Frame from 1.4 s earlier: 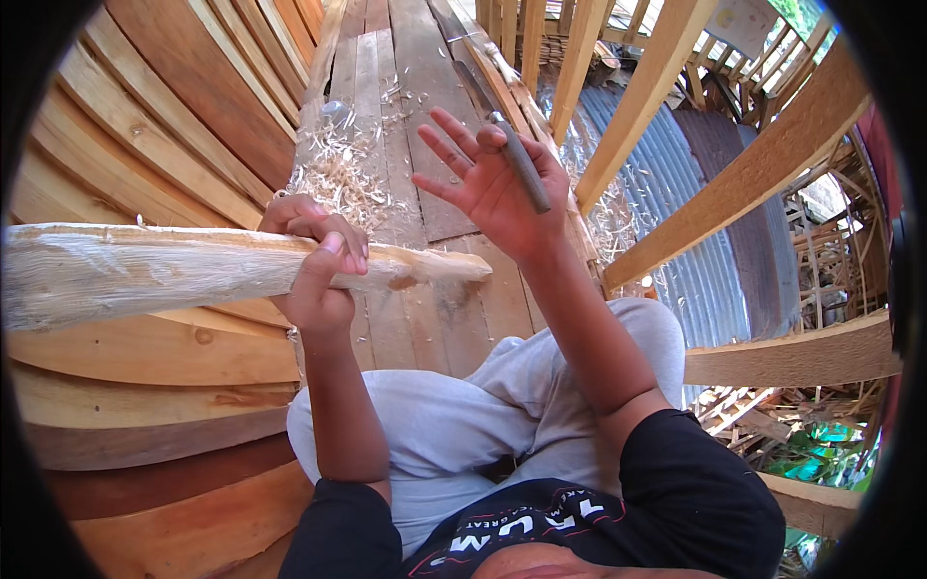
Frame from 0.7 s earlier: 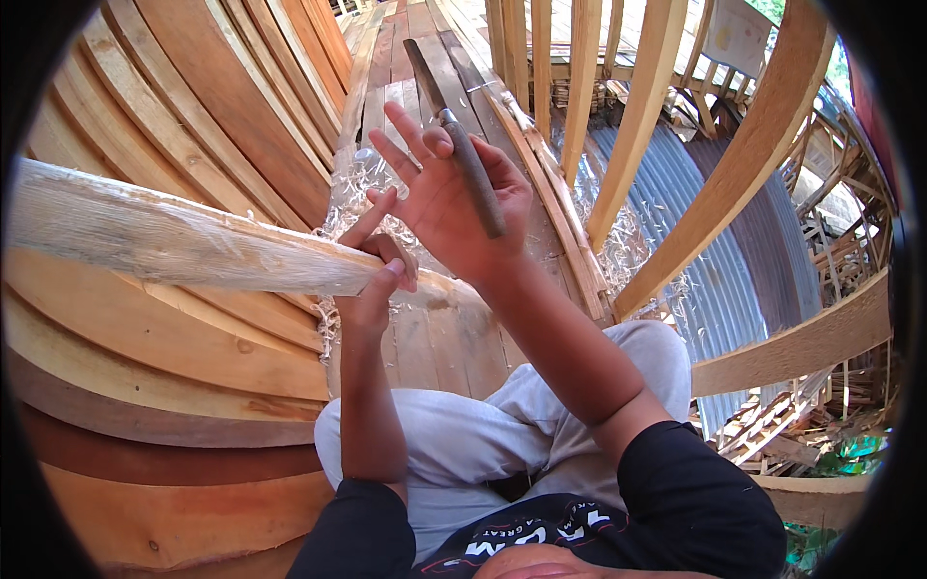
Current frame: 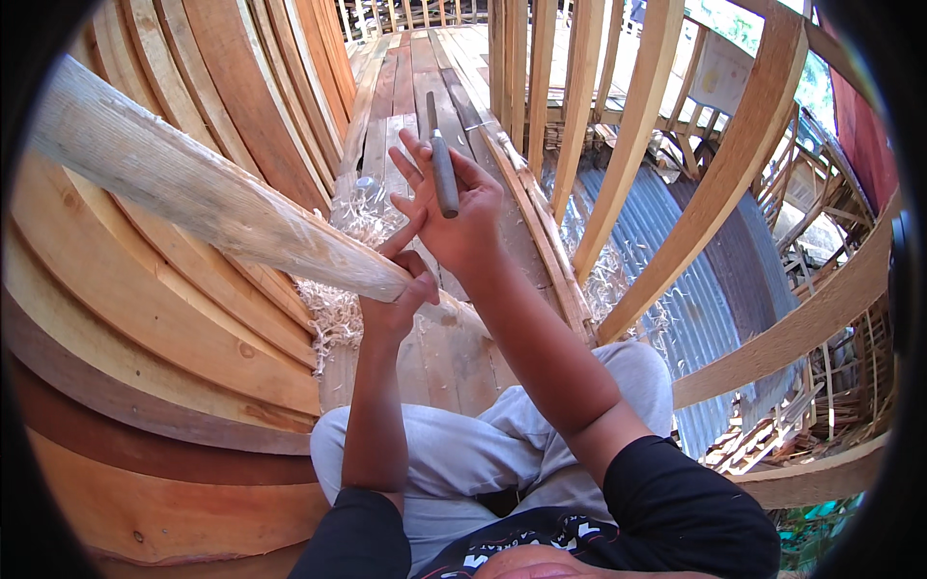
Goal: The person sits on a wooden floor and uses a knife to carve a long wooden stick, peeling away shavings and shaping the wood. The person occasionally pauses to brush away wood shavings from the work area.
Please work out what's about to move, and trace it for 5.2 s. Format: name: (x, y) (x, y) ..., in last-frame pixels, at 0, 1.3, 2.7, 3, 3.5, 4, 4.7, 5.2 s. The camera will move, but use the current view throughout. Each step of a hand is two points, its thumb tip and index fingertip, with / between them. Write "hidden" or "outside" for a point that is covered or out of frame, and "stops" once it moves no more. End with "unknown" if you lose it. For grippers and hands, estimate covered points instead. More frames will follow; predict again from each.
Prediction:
long peeled wooden stick: (297, 243) (284, 252) (280, 282) (302, 280) (322, 264) (306, 274) (309, 274) (317, 262)
carving knife with dark handle: (437, 142) (372, 154) (459, 279) (445, 302) (448, 309) (426, 308) (419, 306) (434, 290)
left hand: (429, 275)/(417, 218) (416, 280)/(393, 219) (350, 277)/(332, 268) (366, 276)/(354, 251) (351, 268)/(338, 256) (325, 262)/(318, 268) (347, 265)/(328, 257) (346, 241)/(327, 219)
right hand: (458, 154)/(427, 151) (377, 161)/(364, 167) (465, 300)/(468, 303) (455, 311)/(457, 309) (460, 305)/(465, 326) (441, 305)/(446, 327) (432, 312)/(434, 320) (441, 306)/(448, 315)

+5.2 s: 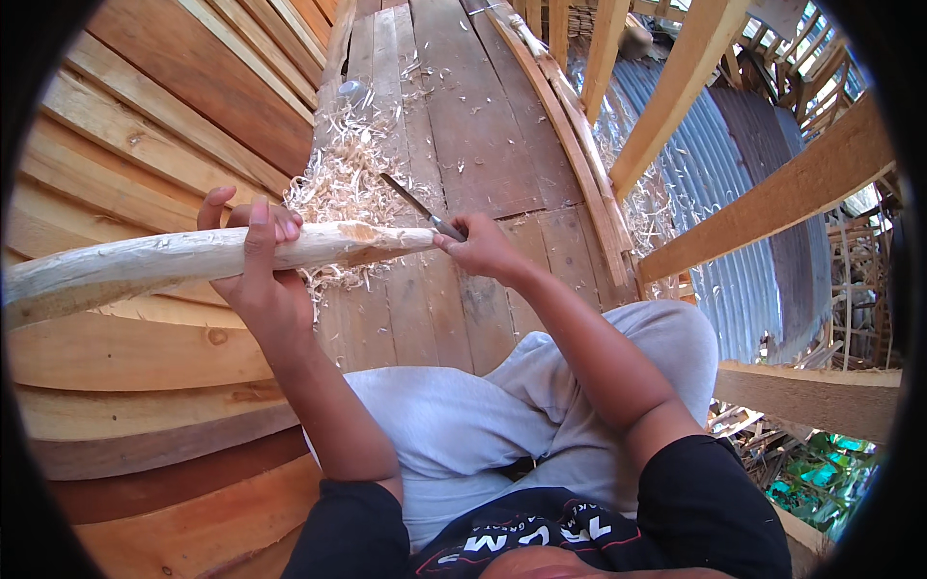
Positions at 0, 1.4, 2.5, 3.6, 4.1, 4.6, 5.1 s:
long peeled wooden stick: (232, 253) (277, 265) (246, 283) (238, 304) stops
carving knife with dark handle: (432, 219) (464, 231) (445, 237) (409, 257) (389, 261) (401, 251) (404, 255)
left hand: (264, 211)/(236, 185) (301, 275)/(316, 262) (241, 282)/(257, 274) (252, 306)/(264, 296) (242, 314)/(256, 302) (256, 316)/(270, 303) (243, 312)/(259, 297)
right hand: (441, 239)/(451, 249) (477, 229)/(482, 250) (465, 234)/(473, 255) (434, 243)/(447, 268) (425, 252)/(434, 271) (433, 244)/(446, 273) (431, 247)/(445, 269)

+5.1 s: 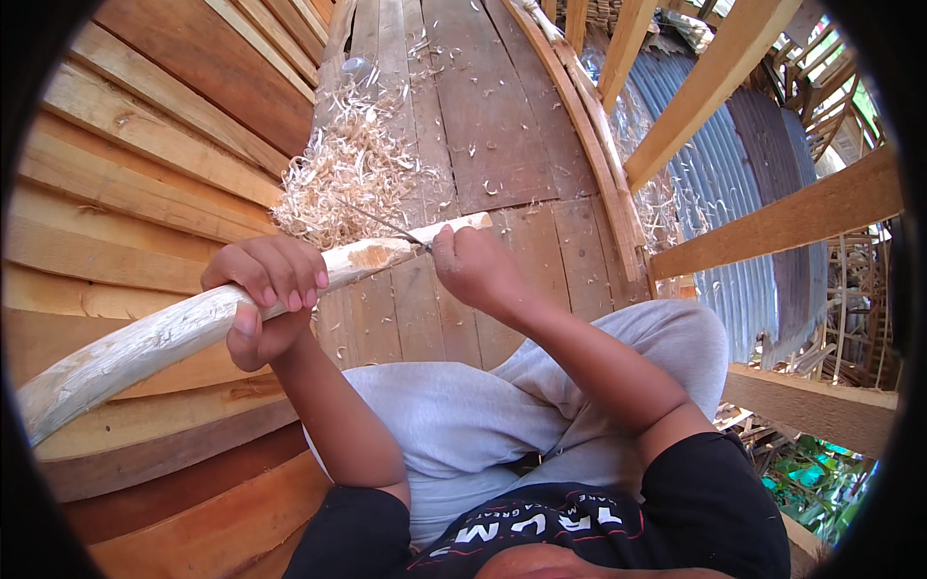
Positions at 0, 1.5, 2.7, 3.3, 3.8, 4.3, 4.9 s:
long peeled wooden stick: (239, 304) (229, 289) (241, 282) (240, 267) (240, 262) (242, 267) (248, 261)
carving knife with dark handle: (416, 240) (426, 242) (454, 222) (470, 221) (483, 220) (446, 227) (474, 219)
left hand: (245, 316)/(262, 296) (265, 290)/(265, 266) (288, 256)/(283, 252) (264, 232)/(262, 237) (269, 226)/(270, 232) (261, 231)/(261, 236) (257, 234)/(259, 242)
right hand: (445, 233)/(458, 257) (448, 231)/(464, 263) (474, 210)/(481, 238) (489, 218)/(495, 243) (495, 221)/(504, 240) (471, 221)/(479, 248) (493, 214)/(500, 241)

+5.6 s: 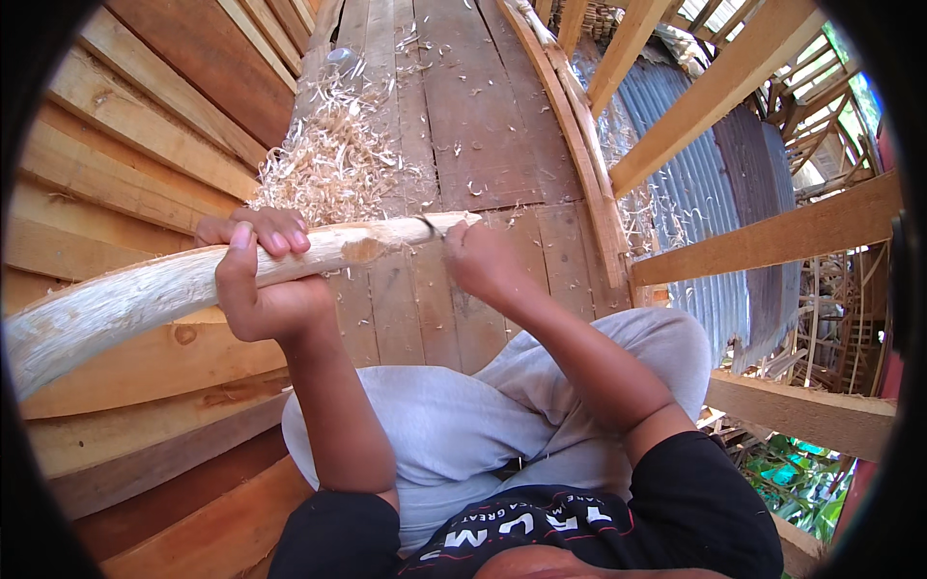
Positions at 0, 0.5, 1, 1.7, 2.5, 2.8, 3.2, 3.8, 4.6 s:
long peeled wooden stick: (225, 271) (229, 273) (243, 256) (228, 265) (212, 252) (206, 239) (202, 229) (193, 250) (204, 251)
carving knife with dark handle: (432, 229) (421, 233) (451, 221) (463, 220) (465, 216) (466, 215) (477, 218) (488, 200) (456, 210)
left hand: (237, 232)/(236, 241) (234, 237)/(236, 243) (236, 228)/(240, 233) (245, 230)/(246, 236) (253, 214)/(252, 223) (260, 201)/(256, 214) (261, 194)/(260, 207) (259, 206)/(259, 224) (254, 209)/(250, 226)
right hand: (458, 228)/(465, 251) (446, 227)/(450, 258) (469, 225)/(465, 248) (481, 220)/(479, 241) (474, 215)/(476, 236) (457, 219)/(465, 242) (476, 234)/(473, 226) (489, 219)/(490, 225) (467, 230)/(474, 220)

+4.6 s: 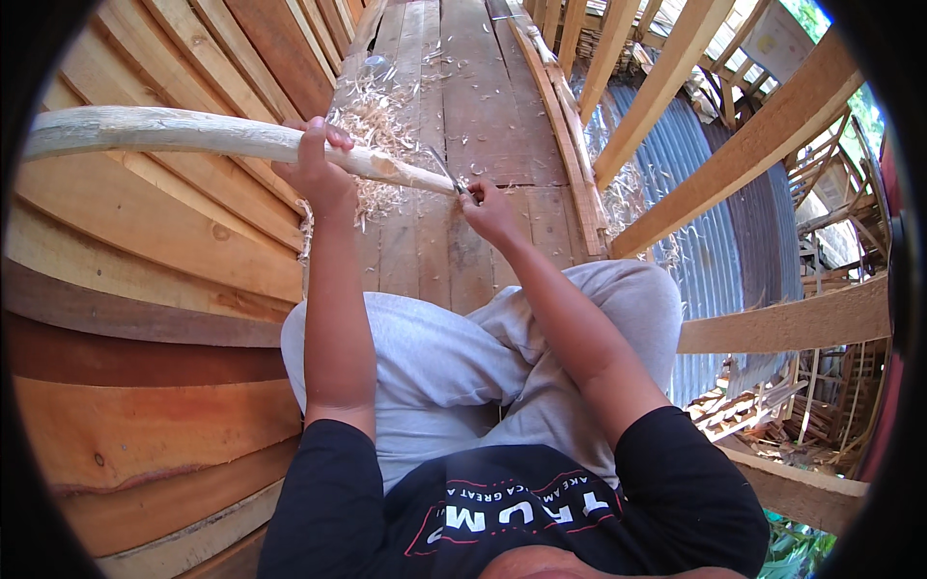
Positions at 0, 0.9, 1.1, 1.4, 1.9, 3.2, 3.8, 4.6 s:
long peeled wooden stick: (275, 143) (281, 143) (275, 144) (275, 136) (333, 99) (316, 63) (274, 84) (282, 149)
carving knife with dark handle: (456, 184) (466, 193) (458, 194) (447, 191) (479, 192) (474, 207) (465, 193) (466, 195)
left hand: (318, 122)/(310, 135) (319, 120)/(315, 132) (315, 122)/(311, 133) (331, 117)/(321, 129) (387, 98)/(375, 109) (385, 77)/(361, 75) (365, 103)/(352, 107) (317, 133)/(310, 138)
right hand: (464, 200)/(471, 195) (466, 199)/(469, 211) (462, 205)/(469, 226) (466, 188)/(470, 210) (477, 194)/(474, 206) (476, 207)/(481, 212) (470, 198)/(469, 207) (466, 202)/(470, 226)

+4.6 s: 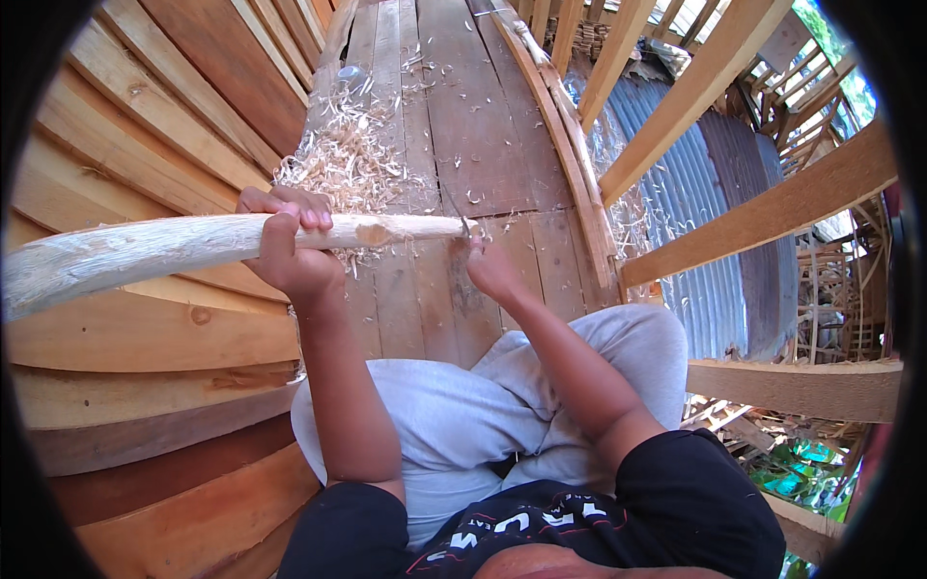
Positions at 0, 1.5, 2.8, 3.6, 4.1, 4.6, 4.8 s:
carving knife with dark handle: (465, 227) (449, 226) (455, 224) (476, 229) (452, 227) (464, 230) (439, 225)

